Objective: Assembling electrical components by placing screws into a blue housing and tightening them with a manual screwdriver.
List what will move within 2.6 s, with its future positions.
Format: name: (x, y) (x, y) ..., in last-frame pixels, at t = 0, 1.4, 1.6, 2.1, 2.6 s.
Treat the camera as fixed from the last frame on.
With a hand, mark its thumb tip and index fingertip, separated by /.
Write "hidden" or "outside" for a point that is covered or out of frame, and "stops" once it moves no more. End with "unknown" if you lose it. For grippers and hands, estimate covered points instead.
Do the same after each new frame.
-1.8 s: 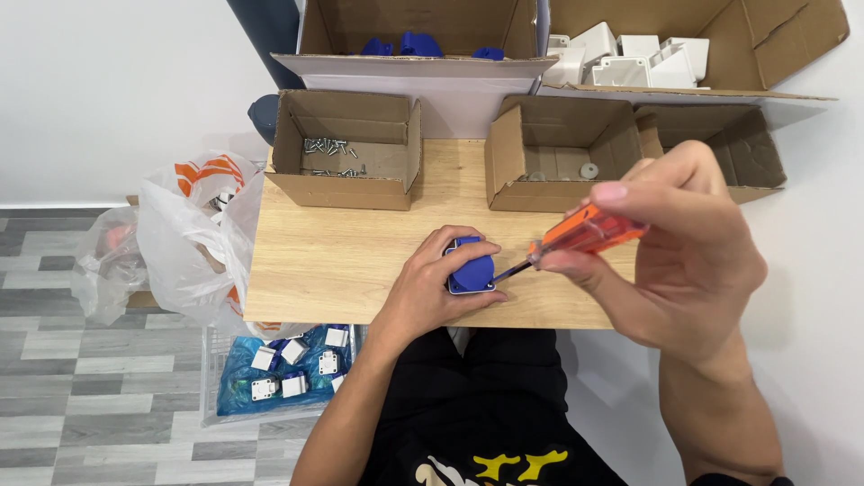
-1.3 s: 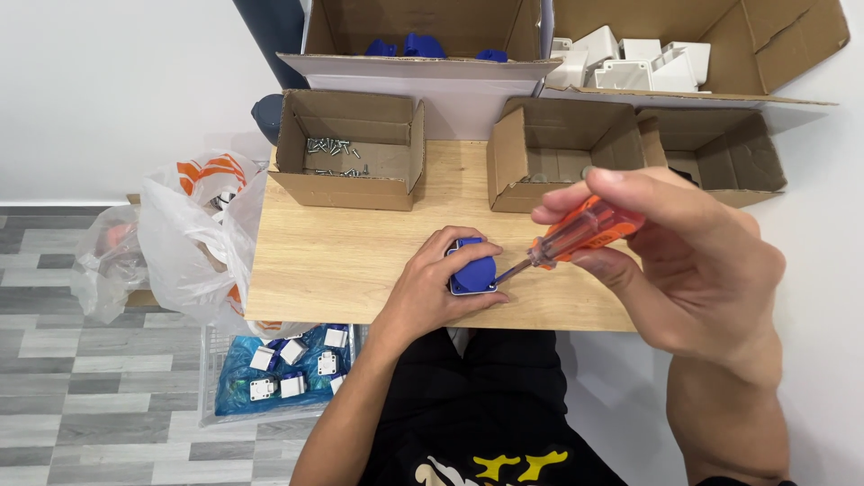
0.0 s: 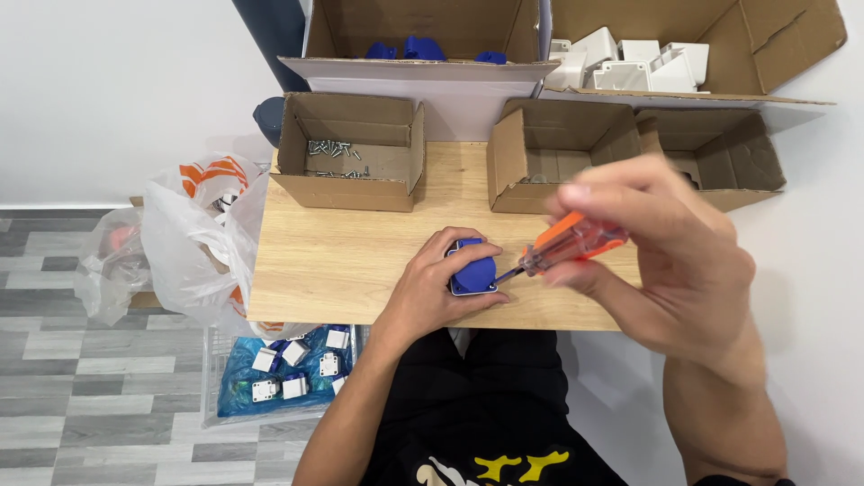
orange-handled screwdriver: (559, 247) (556, 245) (559, 248) (560, 245) (562, 202)
blue and white socket housing: (473, 269) (472, 268) (472, 269) (472, 269) (466, 246)
left hand: (506, 301)/(499, 251) (506, 300)/(498, 252) (506, 301)/(498, 251) (506, 301)/(498, 253) (499, 272)/(485, 225)
right hand: (550, 265)/(571, 192) (570, 257)/(569, 173) (566, 265)/(576, 195) (570, 256)/(571, 176) (525, 195)/(594, 145)

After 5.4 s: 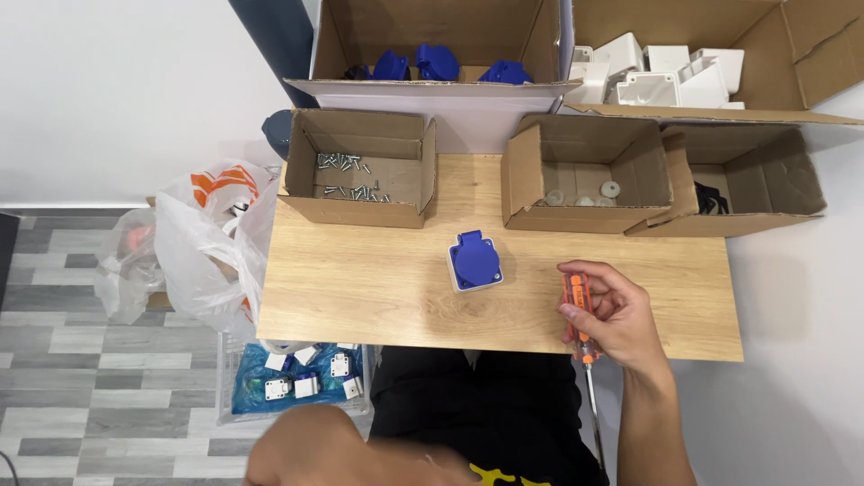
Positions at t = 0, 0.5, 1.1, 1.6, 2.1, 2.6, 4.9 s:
orange-handled screwdriver: (585, 344) (579, 351) (576, 352) (577, 348) (569, 317) (571, 296) (569, 297)
right hand: (562, 312)/(563, 270) (554, 312)/(557, 268) (552, 313)/(555, 268) (562, 303)/(565, 254) (611, 281)/(613, 257) (634, 278)/(640, 266) (628, 277)/(626, 262)

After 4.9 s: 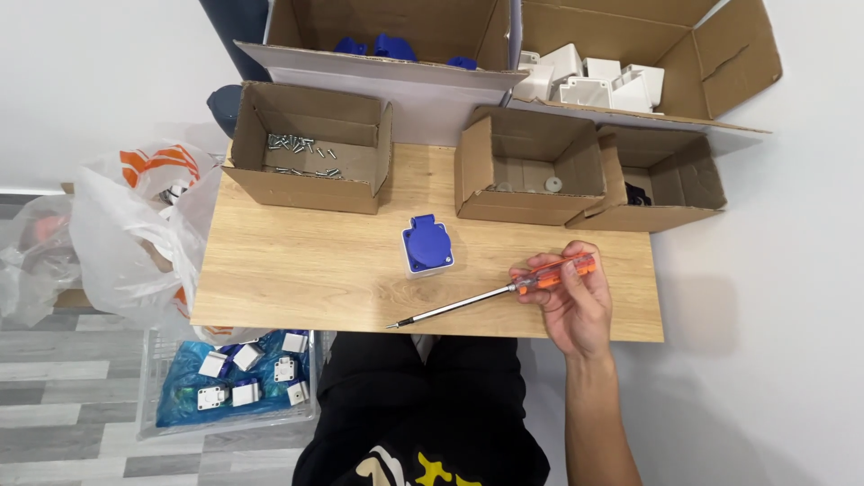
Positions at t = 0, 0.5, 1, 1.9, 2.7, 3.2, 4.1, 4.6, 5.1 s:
orange-handled screwdriver: (517, 286) (514, 285) (517, 286) (607, 267) (589, 243) (562, 237) (549, 253) (555, 249) (555, 247)
blue and white socket housing: (428, 246) (428, 246) (428, 246) (428, 246) (442, 268) stops
small silver screw: (393, 325) (396, 324) (391, 324) (441, 321) (463, 284) (453, 280) stops
right hand: (569, 266)/(568, 253) (568, 267)/(567, 254) (569, 267)/(570, 250) (645, 273)/(738, 191) (580, 254)/(716, 199) (548, 259)/(662, 199) (543, 272)/(625, 195) (593, 262)/(627, 186) (613, 248)/(603, 179)

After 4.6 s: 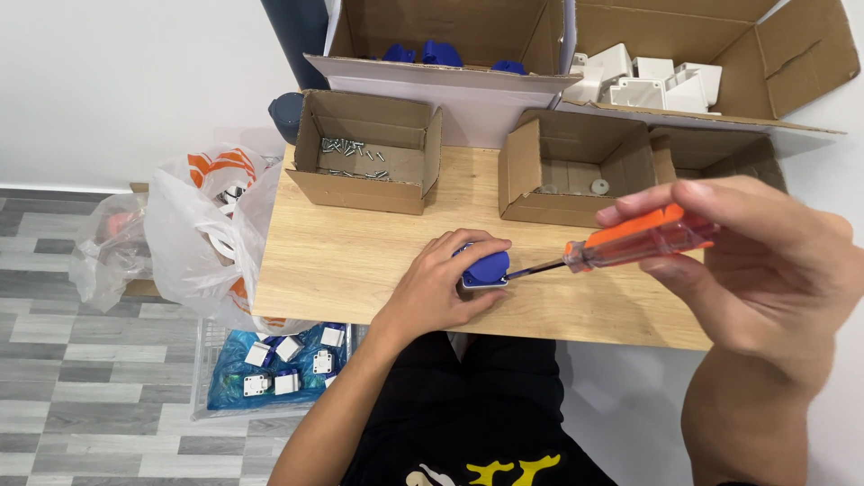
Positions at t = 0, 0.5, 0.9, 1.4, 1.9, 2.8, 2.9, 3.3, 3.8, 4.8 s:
orange-handled screwdriver: (610, 247) (612, 244) (607, 253) (601, 247) (593, 250) (589, 244) (589, 244) (589, 248) (577, 238) (579, 251)
right hand: (649, 262)/(691, 184) (674, 247)/(665, 178) (609, 266)/(664, 204) (607, 260)/(658, 207) (621, 258)/(648, 192) (567, 255)/(639, 193) (568, 255)/(633, 192) (592, 258)/(633, 190) (595, 248)/(608, 170) (563, 269)/(608, 204)

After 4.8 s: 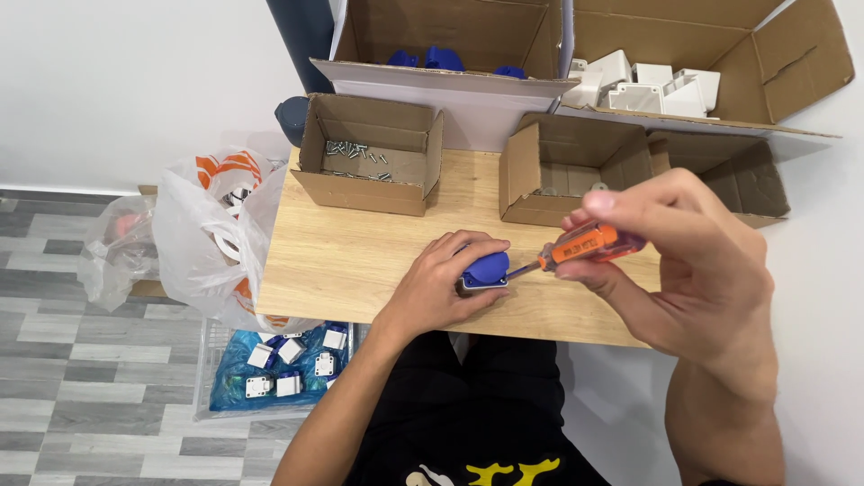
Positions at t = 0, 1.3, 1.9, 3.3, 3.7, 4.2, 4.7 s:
orange-handled screwdriver: (575, 248) (575, 247) (572, 245) (574, 243) (568, 238) (561, 235) (574, 243)
right hand: (560, 266)/(602, 202) (570, 247)/(603, 200) (578, 247)/(595, 194) (558, 261)/(597, 189) (588, 246)/(596, 167) (556, 244)/(577, 177) (548, 251)/(592, 186)

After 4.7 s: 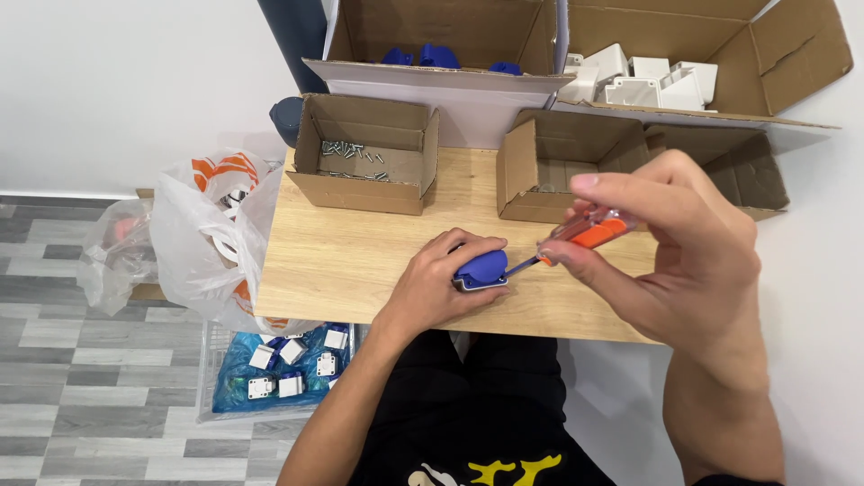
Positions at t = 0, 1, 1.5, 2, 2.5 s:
orange-handled screwdriver: (570, 240) (581, 228) (630, 246) (536, 173) (449, 104)
blue and white socket housing: (482, 270) (489, 271) (492, 272) (470, 252) (467, 250)
left hand: (506, 293)/(503, 243) (515, 286)/(502, 243) (520, 287)/(508, 245) (491, 270)/(482, 226) (494, 260)/(482, 222)
right hand: (544, 249)/(586, 183) (548, 216)/(630, 169) (642, 229)/(721, 186) unknown

